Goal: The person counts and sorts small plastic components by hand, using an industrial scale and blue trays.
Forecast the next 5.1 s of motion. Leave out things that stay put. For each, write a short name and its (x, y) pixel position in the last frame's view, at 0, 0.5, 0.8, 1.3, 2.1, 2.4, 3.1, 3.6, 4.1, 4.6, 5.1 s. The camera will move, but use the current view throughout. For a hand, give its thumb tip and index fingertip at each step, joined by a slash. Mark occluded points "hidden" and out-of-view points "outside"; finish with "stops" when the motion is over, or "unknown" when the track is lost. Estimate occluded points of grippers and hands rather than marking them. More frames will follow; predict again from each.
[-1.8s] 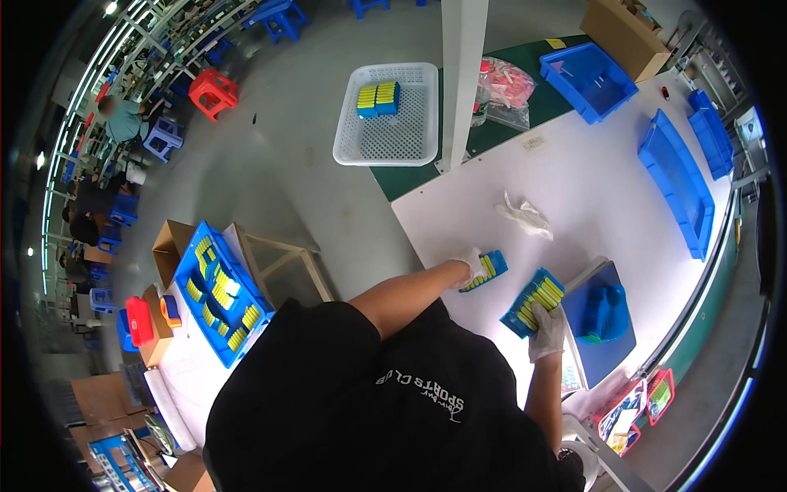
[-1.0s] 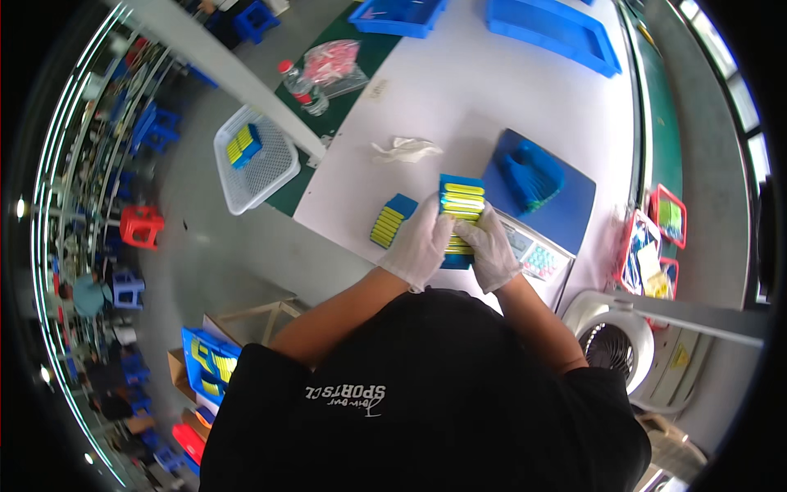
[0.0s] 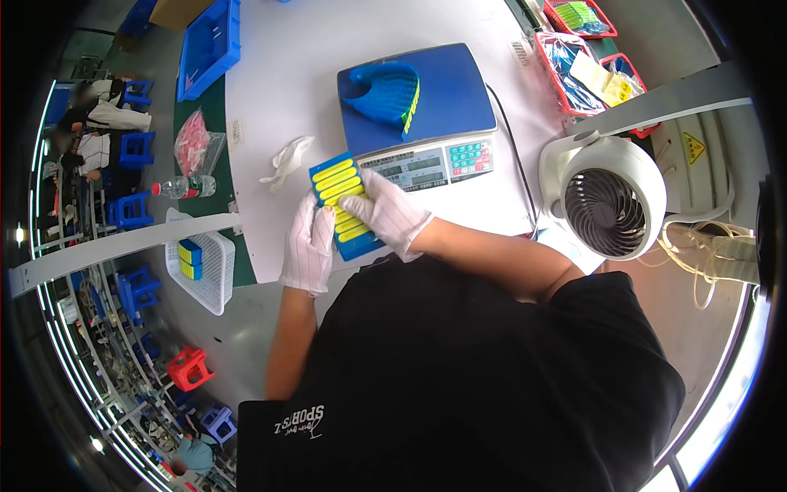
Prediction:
small stack of blue cards with yellow strips: (316, 230) (316, 230) (316, 230) (316, 230) (323, 230) (325, 227) (328, 216) (320, 229) (328, 230) stops
stack of blue cards with yellow strips: (346, 205) (448, 90) stops
left hand: (324, 209)/(322, 190) (296, 215)/(300, 200) (280, 225)/(282, 215) (306, 225)/(289, 225) (325, 229)/(323, 219) (328, 224)/(327, 215) (323, 208)/(316, 193) (316, 222)/(314, 219) (312, 163)/(298, 155) (384, 94)/(348, 79) (408, 102)/(352, 81)
right hand: (340, 195)/(344, 187) (446, 89)/(452, 86) (459, 74)/(467, 69) (319, 229)/(329, 220) (311, 226)/(317, 231) (312, 220)/(318, 228) (325, 219)/(336, 194) (386, 206)/(393, 205) (452, 127)/(449, 138) (473, 119)/(465, 129) (471, 121)/(461, 131)

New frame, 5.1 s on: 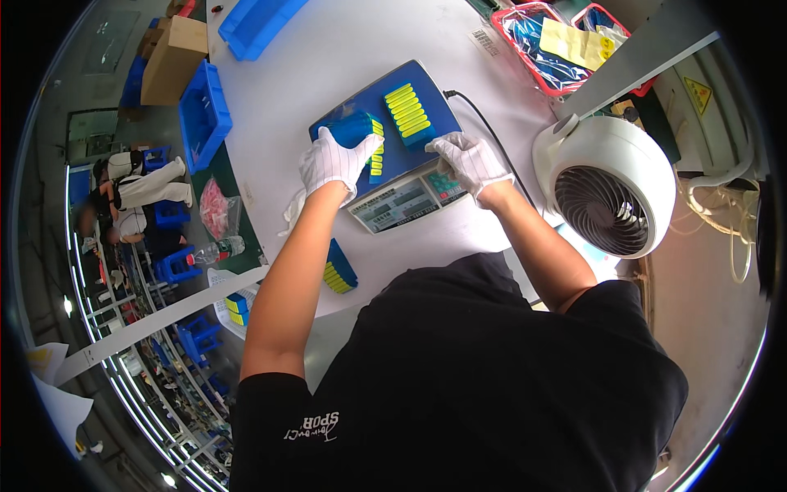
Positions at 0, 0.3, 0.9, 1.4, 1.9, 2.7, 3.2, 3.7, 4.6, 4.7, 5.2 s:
thick stack of blue cards with yellow strips: (357, 140) (357, 140) (356, 131) (320, 169) (348, 191) (348, 161) (350, 186) (343, 184) (344, 162) (346, 162) (370, 133)
stack of blue cards with yellow strips: hidden hidden hidden hidden hidden hidden hidden (372, 169) (405, 124) (410, 120) (441, 103)
left hand: (375, 139)/(321, 131) (380, 135)/(318, 133) (372, 140)/(322, 117) (320, 156)/(321, 149) (359, 178)/(318, 165) (332, 173)/(340, 176) (350, 183)/(353, 154) (357, 182)/(354, 160) (349, 159)/(344, 144) (350, 157)/(346, 144) (372, 130)/(365, 118)
right hand: (436, 144)/(432, 154) (446, 145)/(440, 155) (410, 129)/(440, 89) (366, 140)/(377, 123) (337, 175)/(337, 177) (349, 122)/(339, 133) (349, 156)/(351, 170) (363, 151)/(364, 156) (408, 102)/(403, 107) (415, 99)/(410, 103) (440, 85)/(441, 92)

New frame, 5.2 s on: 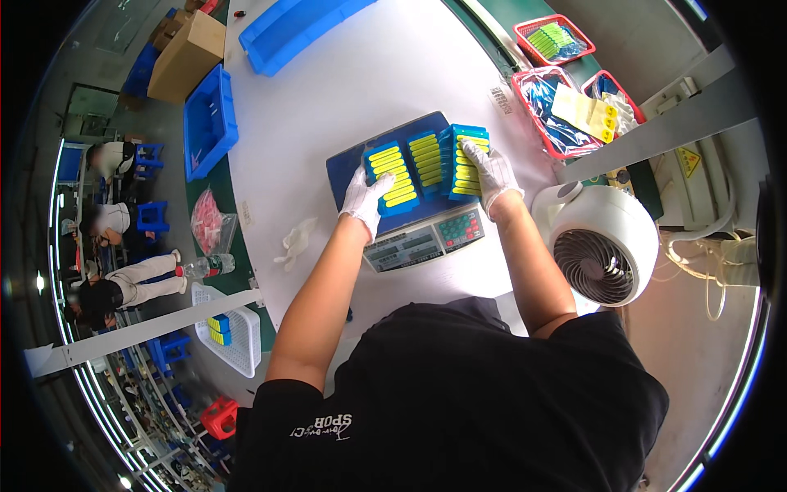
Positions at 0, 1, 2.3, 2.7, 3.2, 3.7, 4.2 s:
stack of blue cards with yellow strips: (467, 162) (457, 154) (430, 155) (417, 161) (418, 166) (418, 166) (417, 159)
left hand: (392, 175)/(384, 161) (383, 172)/(371, 175) (378, 186)/(354, 170) (395, 187)/(368, 172) (377, 186)/(354, 172) (336, 217)/(331, 206) (333, 229)/(333, 220)
right hand: (465, 143)/(461, 147) (447, 136)/(445, 144) (424, 139)/(427, 136) (416, 153)/(431, 151) (429, 146)/(454, 128) (439, 172)/(457, 147) (414, 174)/(443, 135)

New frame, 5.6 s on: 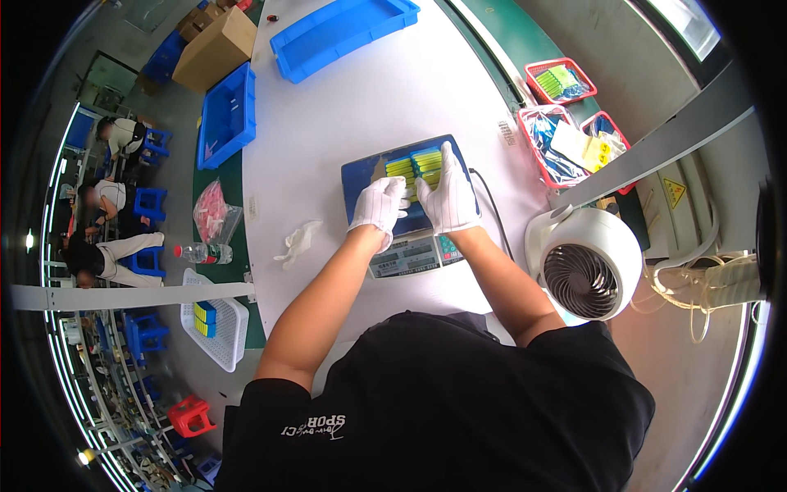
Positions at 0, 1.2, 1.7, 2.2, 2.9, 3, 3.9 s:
stack of blue cards with yellow strips: (435, 194) (435, 194) (435, 194) (435, 194) (435, 194) (435, 194) (443, 179)
thick stack of blue cards with yellow strips: (398, 176) (402, 179) (405, 185) (405, 185) (405, 185) (405, 185) (416, 183)
left hand: (399, 179)/(405, 182) (398, 186)/(377, 172) (316, 244)/(310, 235) (291, 270)/(291, 268) (357, 213)/(348, 197) (382, 195)/(370, 180) (422, 178)/(420, 175)
right hand: (421, 181)/(450, 144) (426, 192)/(448, 159) (464, 191)/(480, 166) (463, 188)/(472, 173) (465, 176)/(481, 160) (458, 170)/(479, 153) (439, 168)/(457, 157)

